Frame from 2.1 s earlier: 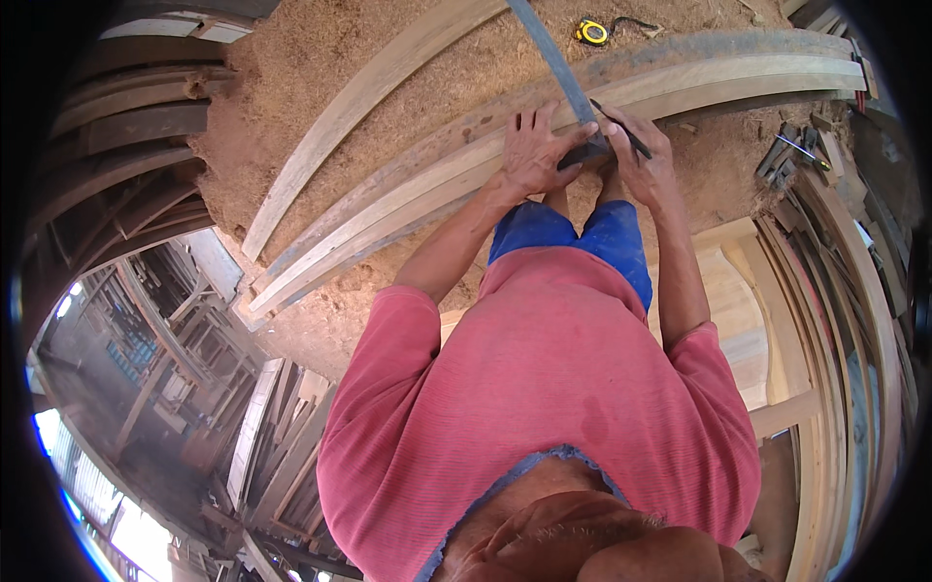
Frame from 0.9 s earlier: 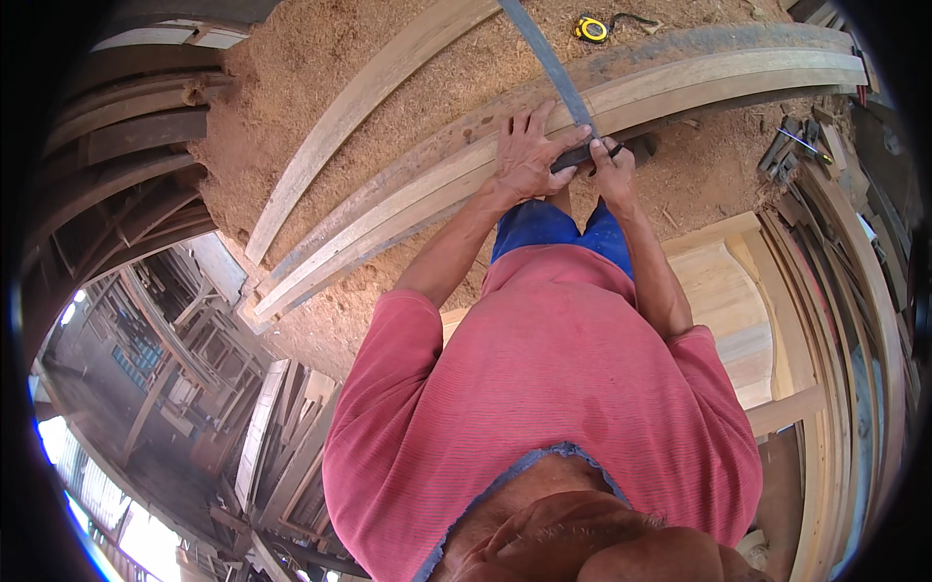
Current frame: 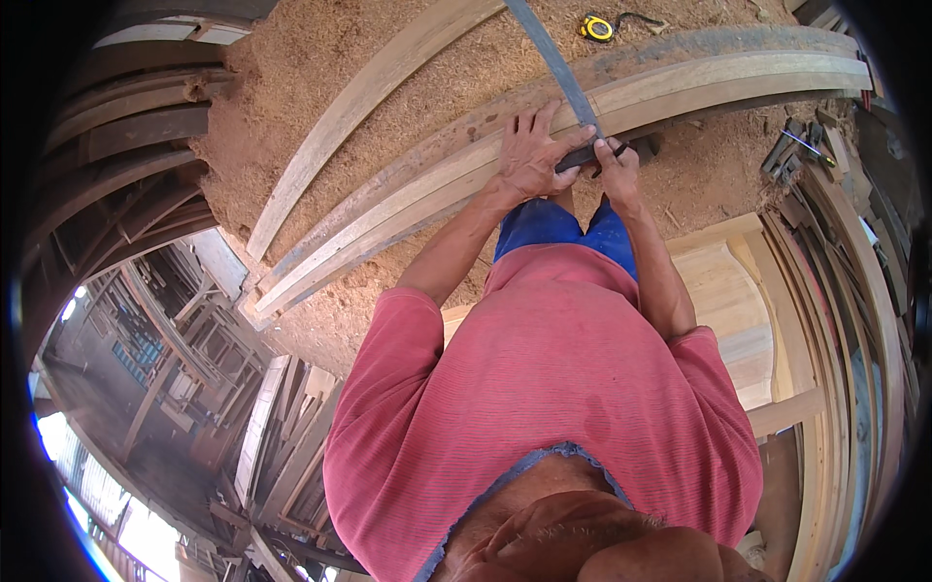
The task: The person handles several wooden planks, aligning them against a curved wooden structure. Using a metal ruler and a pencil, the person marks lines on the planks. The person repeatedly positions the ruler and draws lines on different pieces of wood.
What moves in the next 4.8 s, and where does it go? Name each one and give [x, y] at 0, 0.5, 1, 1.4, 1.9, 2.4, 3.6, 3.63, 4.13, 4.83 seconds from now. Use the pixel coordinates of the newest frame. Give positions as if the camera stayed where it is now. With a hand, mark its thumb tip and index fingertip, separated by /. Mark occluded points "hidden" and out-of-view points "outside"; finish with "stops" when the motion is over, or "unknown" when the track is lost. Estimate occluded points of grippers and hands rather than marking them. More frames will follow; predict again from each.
metal try square with black handle: [564, 74] [563, 73] [565, 73] [565, 73] [570, 75] [573, 75] [574, 79] [573, 78] [631, 82] [526, 124]
black pencil: [613, 156] [672, 149] [636, 148] [631, 147] [649, 149] [645, 146] [638, 165] [640, 165] [671, 156] [576, 176]
left hand: [575, 172]/[592, 132] [574, 172]/[593, 134] [576, 170]/[592, 133] [575, 171]/[593, 133] [580, 169]/[597, 131] [582, 168]/[599, 129] [580, 172]/[599, 132] [581, 172]/[599, 132] [496, 134]/[481, 116] [525, 168]/[508, 122]
right hand: [597, 142]/[587, 150] [652, 130]/[648, 123] [622, 140]/[616, 128] [622, 143]/[616, 133] [637, 141]/[631, 133] [633, 140]/[628, 127] [625, 156]/[625, 151] [623, 155]/[623, 151] [659, 144]/[649, 145] [555, 180]/[551, 177]

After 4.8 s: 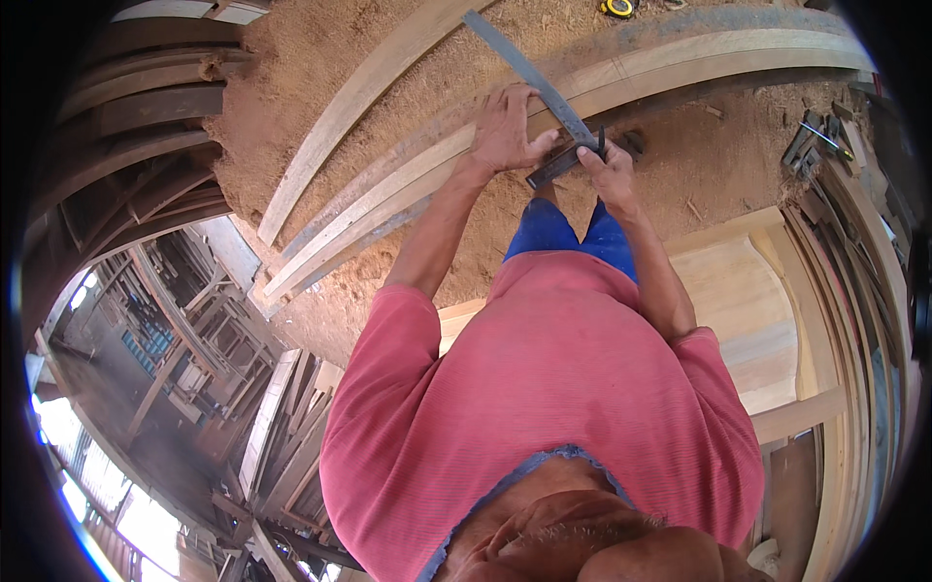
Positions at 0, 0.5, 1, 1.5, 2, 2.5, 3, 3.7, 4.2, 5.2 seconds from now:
metal try square with black handle: [549, 93] [550, 75] [566, 74] [566, 74] [565, 73] stops
black pencil: [601, 147] [595, 135] [608, 131] [608, 131] [636, 134] [620, 117] [633, 130] [600, 137] stops
left hand: [549, 137]/[531, 89] [553, 154]/[574, 115] [567, 150]/[585, 114] [566, 150]/[586, 113] [568, 151]/[585, 113] [571, 150]/[585, 113] [569, 149]/[585, 112] [559, 153]/[578, 114] stops
right hand: [581, 150]/[576, 148] [570, 132]/[569, 131] [583, 129]/[584, 126] [582, 129]/[583, 126] [620, 124]/[616, 120] [606, 109]/[604, 99] [617, 120]/[614, 108] [586, 126]/[581, 134] stops

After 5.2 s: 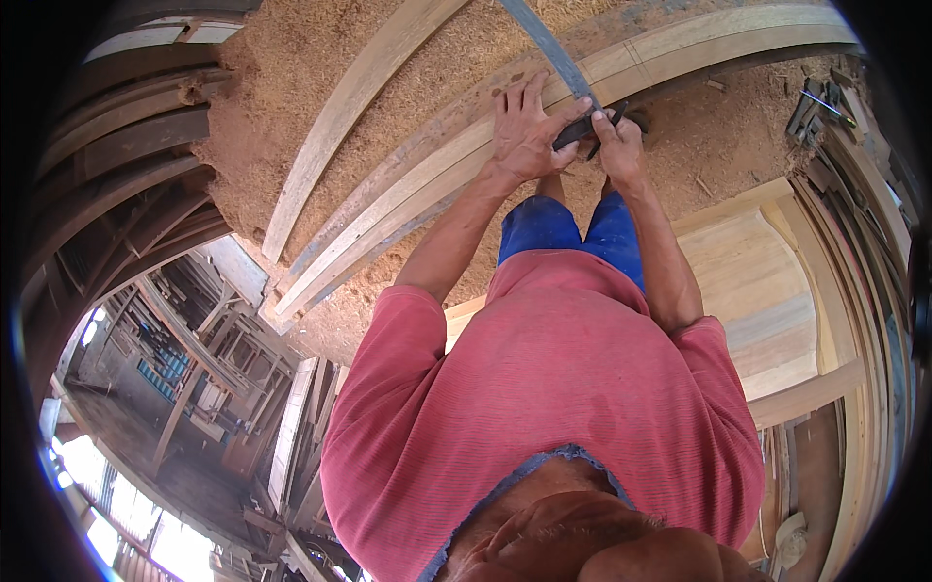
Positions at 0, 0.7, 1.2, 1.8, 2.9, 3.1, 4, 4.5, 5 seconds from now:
metal try square with black handle: [562, 61] [562, 59] [562, 58] [561, 58] [623, 57] [732, 62] outside [391, 6] [318, 145]
black pencil: [609, 128] [634, 116] [638, 122] [634, 121] [656, 134] [735, 151] [666, 23] [460, 6] [350, 146]
left hand: [570, 145]/[591, 104] [571, 145]/[592, 104] [571, 145]/[592, 105] [571, 146]/[591, 106] [521, 146]/[491, 89] [471, 182]/[439, 133] [473, 173]/[440, 141] [487, 182]/[434, 154] [424, 218]/[383, 197]
right hand: [595, 113]/[585, 125] [619, 106]/[614, 93] [622, 116]/[617, 101] [620, 114]/[613, 102] [651, 112]/[635, 114] [741, 129]/[723, 126] [635, 5]/[640, 11] [423, 7]/[432, 19] [321, 150]/[334, 145]

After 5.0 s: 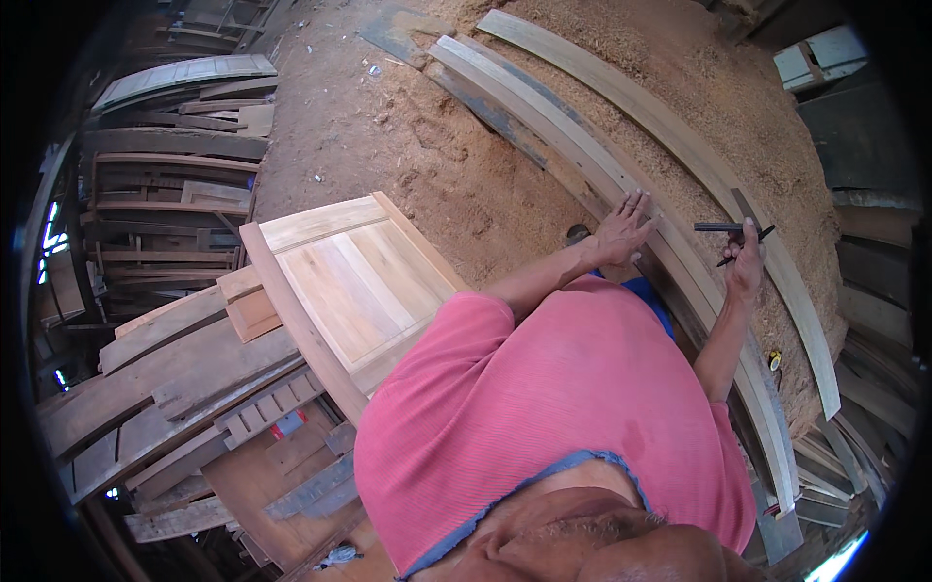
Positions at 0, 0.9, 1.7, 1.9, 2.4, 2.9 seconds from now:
metal try square with black handle: [747, 212] [583, 67] [459, 84] stops
black pencil: [746, 246] [664, 88] [507, 45] [503, 45] [501, 45] [507, 35]
left hand: [635, 258]/[658, 221] [598, 210]/[605, 175] [516, 68]/[481, 38] [519, 68]/[482, 40] [519, 69]/[480, 42] [520, 70]/[491, 43]
right hand: [747, 220]/[741, 221] [645, 77]/[643, 86] [498, 54]/[502, 57] [493, 53]/[496, 57] [492, 52]/[492, 55] [500, 37]/[505, 39]

